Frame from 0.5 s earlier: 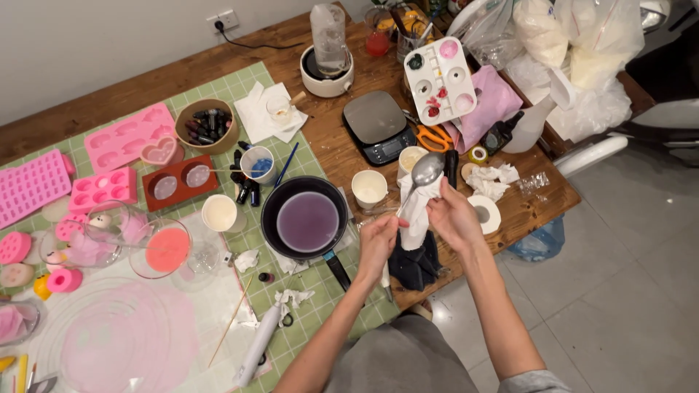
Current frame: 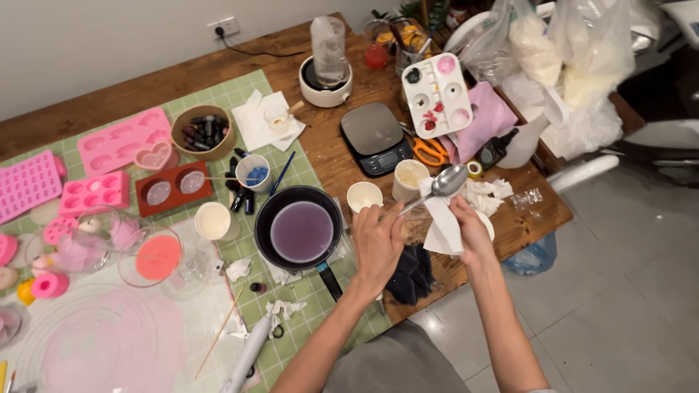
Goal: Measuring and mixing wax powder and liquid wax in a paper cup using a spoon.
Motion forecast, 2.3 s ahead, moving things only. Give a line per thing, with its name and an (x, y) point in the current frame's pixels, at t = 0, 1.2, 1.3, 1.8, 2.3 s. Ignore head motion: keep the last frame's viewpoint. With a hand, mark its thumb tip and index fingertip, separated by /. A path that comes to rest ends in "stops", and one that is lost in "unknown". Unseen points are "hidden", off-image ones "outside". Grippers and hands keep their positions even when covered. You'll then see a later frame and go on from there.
metal spoon: (430, 194) (428, 160) (434, 169) (456, 187) (460, 205)
white paper tissue: (442, 227) (436, 191) (444, 181) (450, 191) (464, 206)
left hand: (400, 217)/(400, 200) (416, 205)/(417, 185) (418, 196)/(416, 189) (439, 205)/(432, 201) (445, 218)/(439, 211)
right hand: (452, 199)/(443, 186) (445, 174)/(438, 173) (465, 165)/(461, 159) (462, 192)/(454, 186) (475, 209)/(469, 198)

